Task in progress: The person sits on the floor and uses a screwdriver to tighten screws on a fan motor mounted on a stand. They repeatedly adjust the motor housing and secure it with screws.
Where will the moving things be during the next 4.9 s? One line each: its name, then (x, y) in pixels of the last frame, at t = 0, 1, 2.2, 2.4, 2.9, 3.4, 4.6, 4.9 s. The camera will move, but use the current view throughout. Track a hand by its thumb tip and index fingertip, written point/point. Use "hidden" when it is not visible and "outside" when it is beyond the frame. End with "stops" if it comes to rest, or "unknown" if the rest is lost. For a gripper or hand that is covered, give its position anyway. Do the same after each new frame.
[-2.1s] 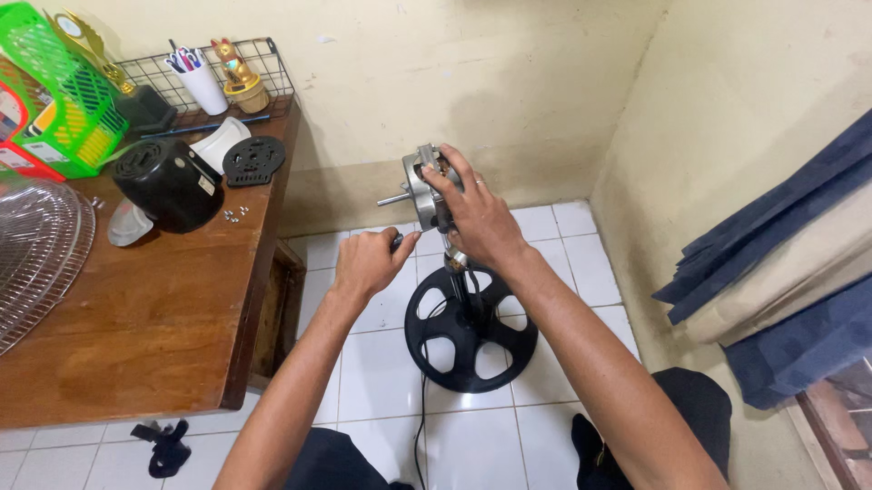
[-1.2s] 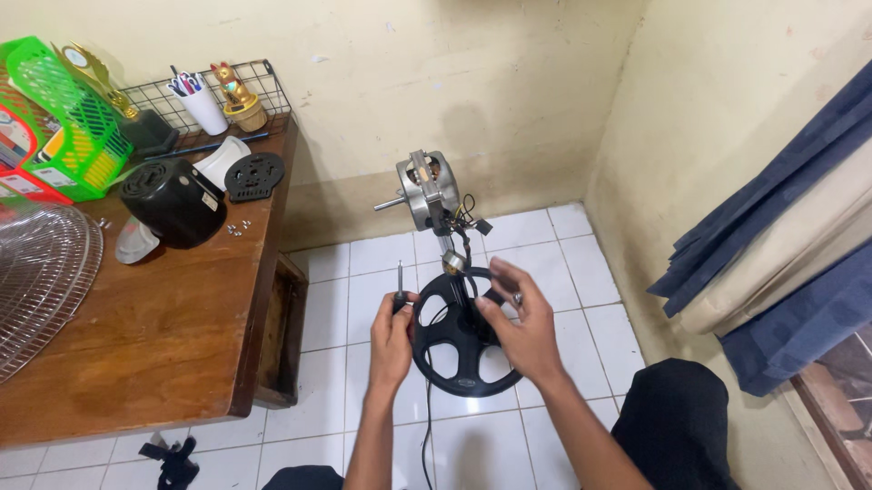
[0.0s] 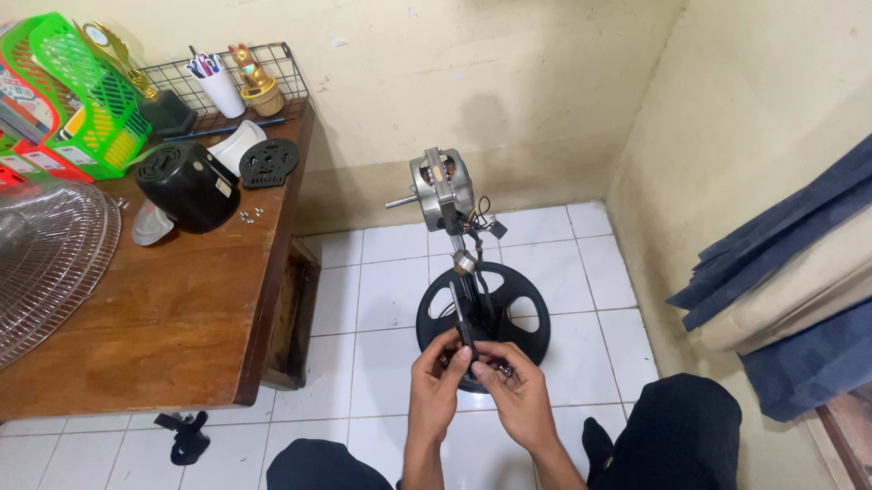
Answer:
black-handled screwdriver: (463, 327) (324, 279) (244, 241) (247, 241) (244, 240) stops
left hand: (468, 350)/(469, 332) (330, 291)/(322, 286) (257, 268)/(233, 249) (257, 267)/(232, 249) (254, 266)/(227, 252) (263, 258)/(236, 247) (462, 205)/(419, 152) (459, 207)/(423, 151)
right hand: (477, 368)/(472, 348) (351, 300)/(350, 278) (263, 252)/(259, 234) (266, 252)/(262, 234) (264, 253)/(254, 227) (326, 291)/(320, 263) (488, 165)/(477, 145) (464, 239)/(454, 215)

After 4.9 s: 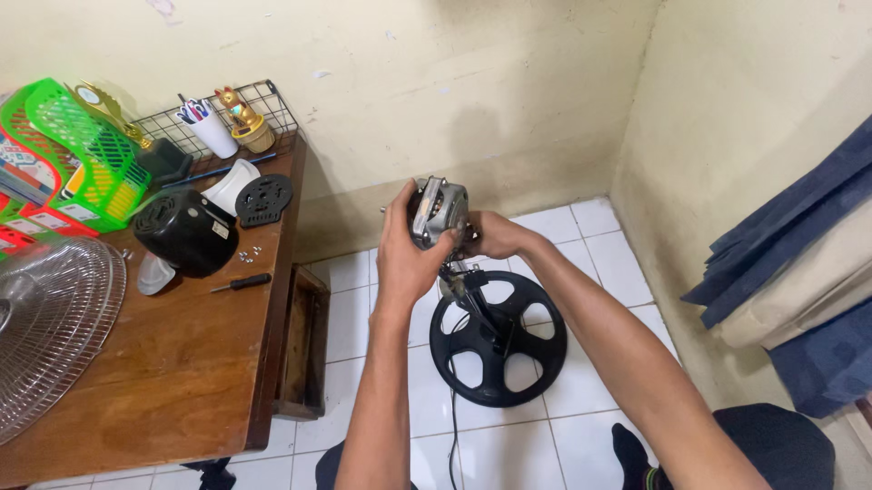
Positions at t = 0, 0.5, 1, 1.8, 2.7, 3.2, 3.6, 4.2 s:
small round silver oscillation motor: (448, 286) (448, 286) (448, 286) (448, 286) (448, 286) (466, 317) (482, 309) (444, 303)
left hand: (450, 233)/(410, 180) (449, 226)/(426, 183) (460, 215)/(441, 179) (427, 253)/(368, 235) (437, 292)/(432, 292) (450, 297)/(450, 291) (456, 314)/(414, 286) (462, 306)/(440, 283)
right hand: (463, 259)/(451, 234) (451, 271)/(465, 254) (456, 277)/(475, 264) (456, 279)/(463, 260) (477, 333)/(479, 312) (472, 317)/(474, 309) (489, 309)/(494, 305) (481, 224)/(489, 208)

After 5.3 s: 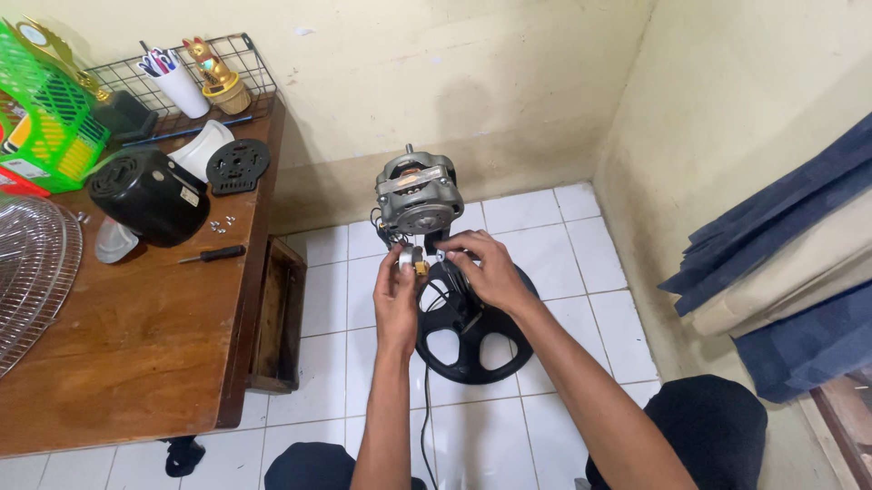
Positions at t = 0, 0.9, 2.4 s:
left hand: (409, 265)/(404, 245) (432, 267)/(404, 242) (442, 265)/(430, 240)

